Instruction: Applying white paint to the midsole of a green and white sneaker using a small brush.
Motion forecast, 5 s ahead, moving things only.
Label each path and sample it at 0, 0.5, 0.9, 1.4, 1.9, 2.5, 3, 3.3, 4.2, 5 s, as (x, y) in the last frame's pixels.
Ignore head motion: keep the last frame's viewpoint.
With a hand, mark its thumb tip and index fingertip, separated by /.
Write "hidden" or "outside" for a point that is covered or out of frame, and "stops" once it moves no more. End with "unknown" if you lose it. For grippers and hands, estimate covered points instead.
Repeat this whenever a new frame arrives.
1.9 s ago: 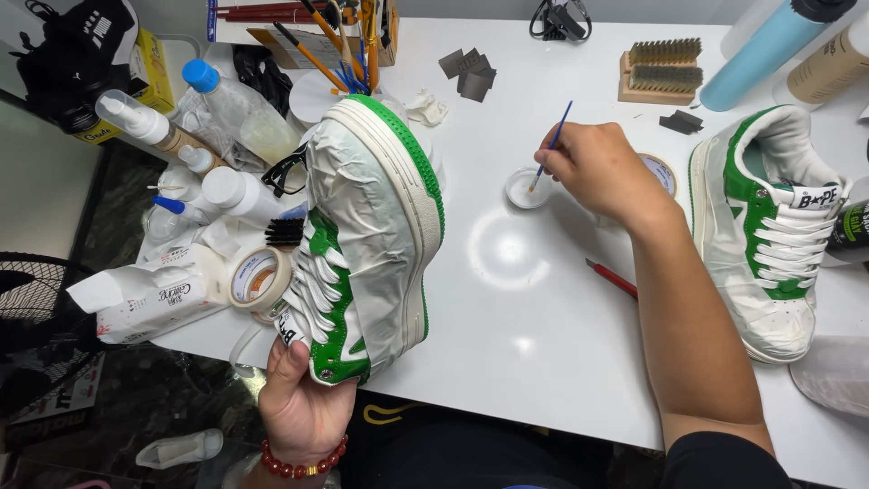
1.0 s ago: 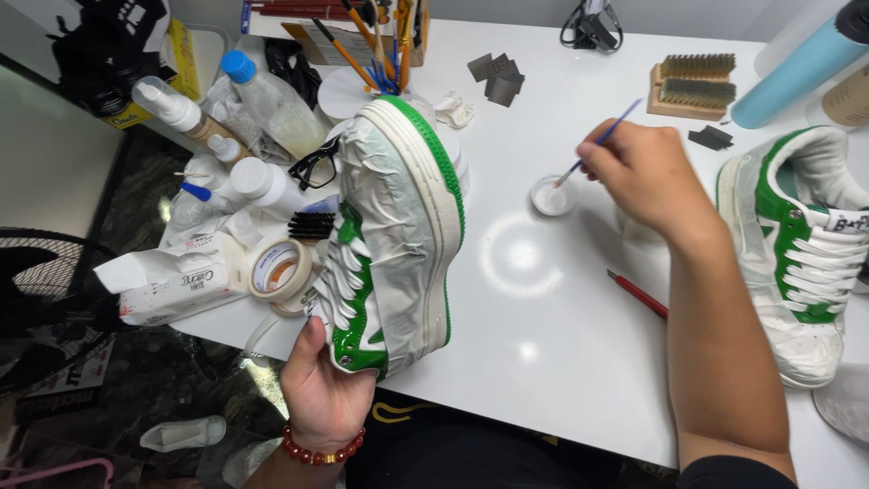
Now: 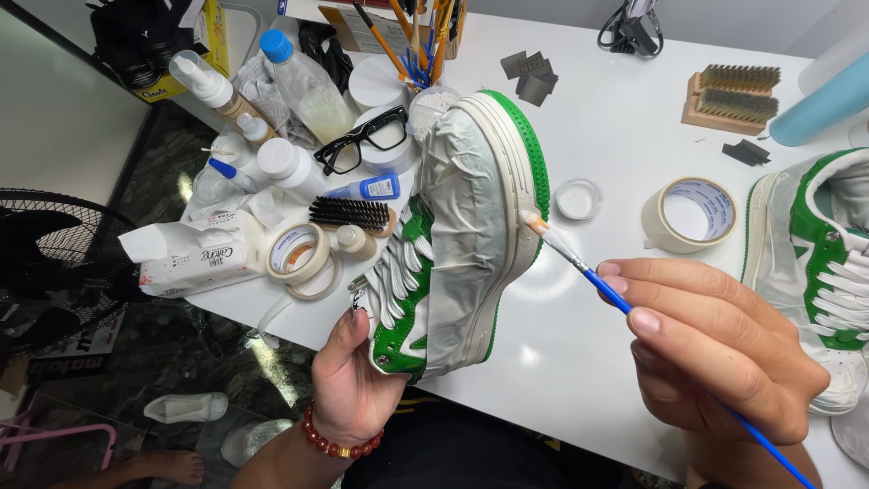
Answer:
green and white taped sneaker: (455, 238) (458, 245) (466, 250) (470, 251) (468, 259) (466, 257) (467, 255) (467, 254) (474, 257) (477, 259)
small blue-handled paintbrush: (638, 321) (654, 338) (680, 331) (689, 350) (713, 333) (719, 343) (714, 355) (683, 370) (724, 363) (705, 361)
left hand: (355, 310)/(391, 279) (359, 317)/(397, 278) (365, 324)/(402, 284) (368, 325)/(403, 292) (370, 333)/(404, 297) (370, 330)/(401, 294) (371, 328)/(402, 293) (369, 329)/(402, 296) (377, 334)/(406, 299) (378, 337)/(409, 295)
right hand: (633, 295)/(645, 295) (631, 315)/(647, 313) (681, 317)/(689, 305) (680, 335)/(699, 331) (715, 316)/(721, 308) (718, 327)/(732, 325) (709, 339)/(726, 339) (651, 370)/(678, 357) (715, 376)/(741, 352) (693, 363)/(708, 350)

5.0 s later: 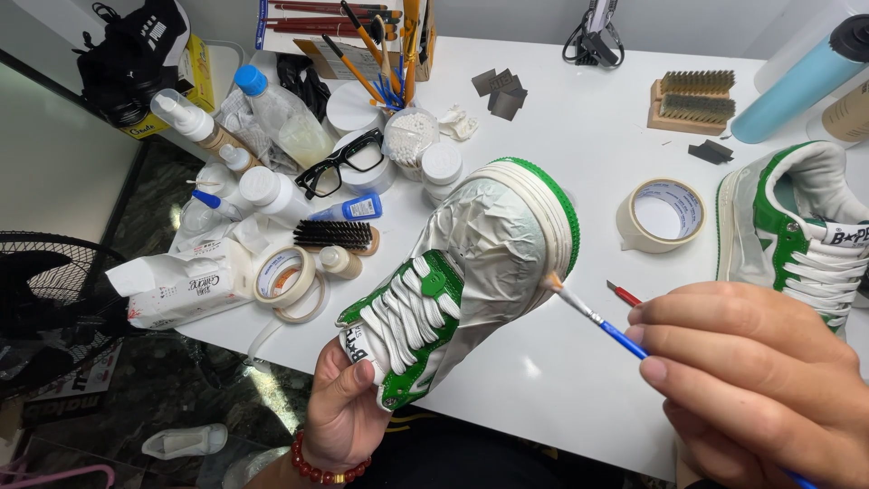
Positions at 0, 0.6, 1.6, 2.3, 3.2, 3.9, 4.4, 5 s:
green and white taped sneaker: (459, 278) (455, 277) (446, 269) (440, 262) (433, 256) (448, 156) (488, 150) (490, 195)
small blue-handled paintbrush: (660, 365) (643, 374) (632, 356) (646, 324) (620, 322) (498, 297) (537, 302) (543, 282)
left hand: (365, 359)/(395, 317) (365, 353)/(396, 317) (357, 345)/(390, 305) (352, 335)/(390, 297) (346, 326)/(382, 298) (362, 331)/(414, 252) (476, 330)/(484, 262) (462, 344)/(473, 304)
right hand: (651, 368)/(660, 354) (627, 384)/(631, 358) (622, 341)/(628, 332) (621, 305)/(611, 286) (598, 298)/(589, 283) (456, 319)/(467, 312) (493, 290)/(509, 301) (506, 271)/(525, 292)

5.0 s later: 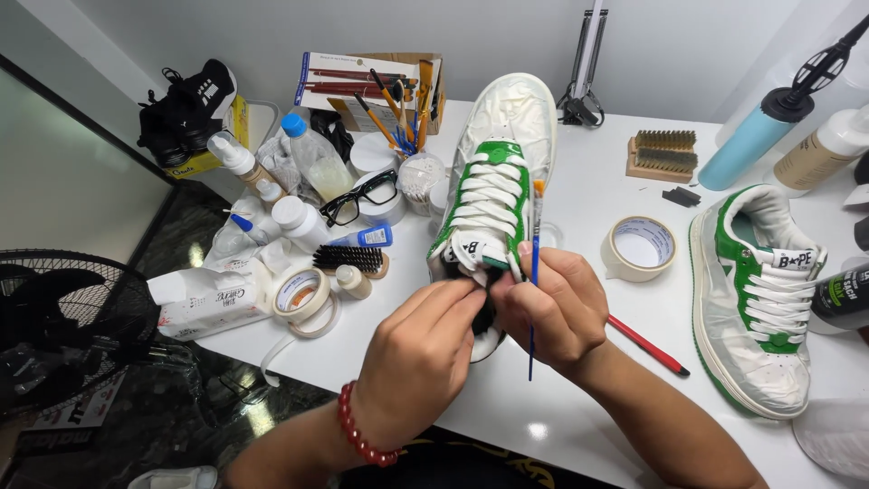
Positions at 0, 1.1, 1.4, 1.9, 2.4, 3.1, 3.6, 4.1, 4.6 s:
green and white taped sneaker: (494, 204) (500, 207) (497, 247) (474, 256) (484, 256) (497, 264) (521, 300) stops
small blue-handled paintbrush: (535, 274) (497, 344) (804, 304) (647, 268) (598, 255) (671, 241) (676, 284) (653, 295) (641, 298)
left hand: (467, 327)/(478, 290) (484, 337)/(499, 306) (471, 349)/(499, 321) (423, 317)/(465, 267) (462, 368)/(463, 305) (478, 373)/(500, 315) (473, 375)/(509, 319) (462, 382)/(508, 329) (465, 392)/(506, 335)
right hand: (505, 266)/(520, 280) (474, 331)/(495, 341) (661, 351)/(670, 346) (633, 259)/(622, 274) (579, 253)/(588, 260) (657, 232)/(650, 247) (712, 293)/(718, 280) (675, 314)/(684, 294) (650, 301)/(660, 295)

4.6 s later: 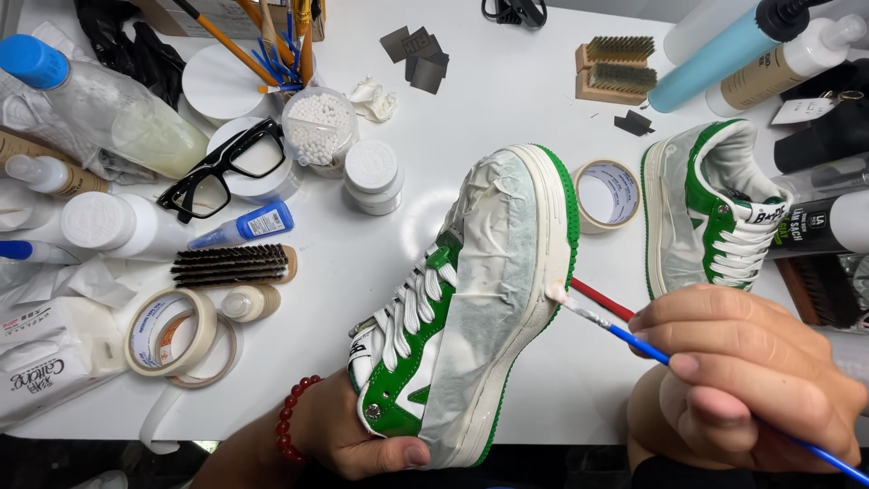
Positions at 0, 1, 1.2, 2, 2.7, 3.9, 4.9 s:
small blue-handled paintbrush: (686, 368) (702, 347) (705, 350) (694, 355) (701, 351) (693, 332) (684, 351)
right hand: (721, 401)/(701, 349) (766, 387)/(736, 339) (787, 414)/(738, 349) (767, 407)/(730, 347) (772, 378)/(728, 338) (766, 388)/(715, 327) (707, 380)/(688, 331)

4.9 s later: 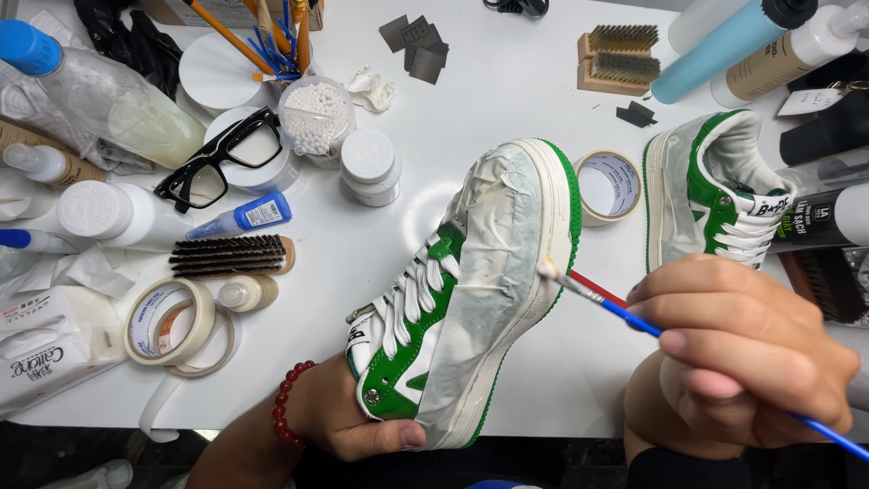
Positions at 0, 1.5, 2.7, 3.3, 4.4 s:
green and white taped sneaker: (470, 295) (508, 269) (498, 272) (506, 291) (497, 280)
small blue-handled paintbrush: (682, 345) (787, 357) (737, 419) (669, 448) (678, 422)
left hand: (415, 437)/(452, 338) (484, 470)/(516, 348) (474, 455)/(489, 355) (473, 441)/(509, 342) (454, 432)/(499, 320)
right hand: (703, 373)/(686, 326) (847, 409)/(808, 333) outside/(745, 409) outside/(663, 434) outside/(708, 423)

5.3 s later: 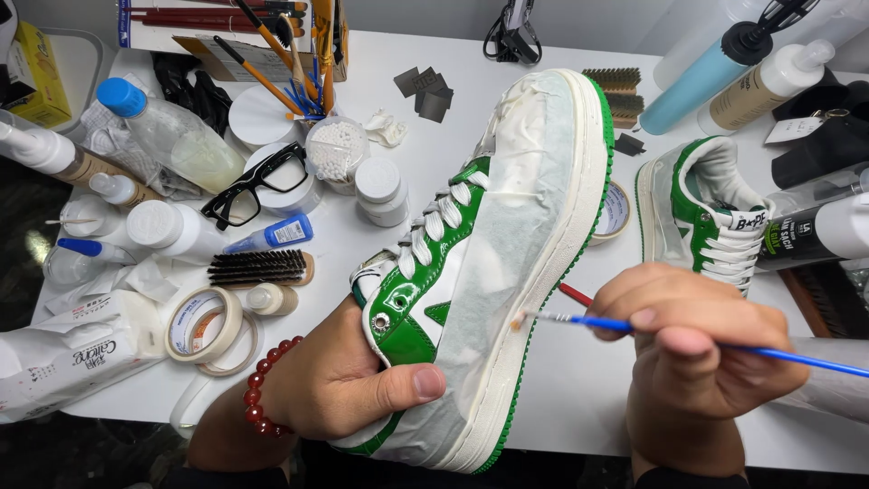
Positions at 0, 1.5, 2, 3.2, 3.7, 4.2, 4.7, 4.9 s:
green and white taped sneaker: (483, 276) (477, 269) (473, 265) (467, 266) (468, 266) (468, 260) (457, 255) (458, 254)
small blue-handled paintbrush: (679, 336) (591, 434) (605, 401) (612, 394) (611, 404) (577, 404) (596, 386) (570, 388)
left hand: (439, 378)/(477, 275) (442, 375)/(471, 296) (441, 359)/(473, 270) (453, 376)/(481, 307) (452, 372)/(484, 312) (465, 371)/(490, 297) (470, 361)/(473, 290) (465, 368)/(479, 323)
right hand: (688, 334)/(648, 312) (582, 459)/(598, 434) (629, 449)/(622, 400) (607, 411)/(630, 375) (612, 412)/(626, 389) (581, 426)/(592, 388) (569, 400)/(570, 355) (563, 423)/(577, 367)

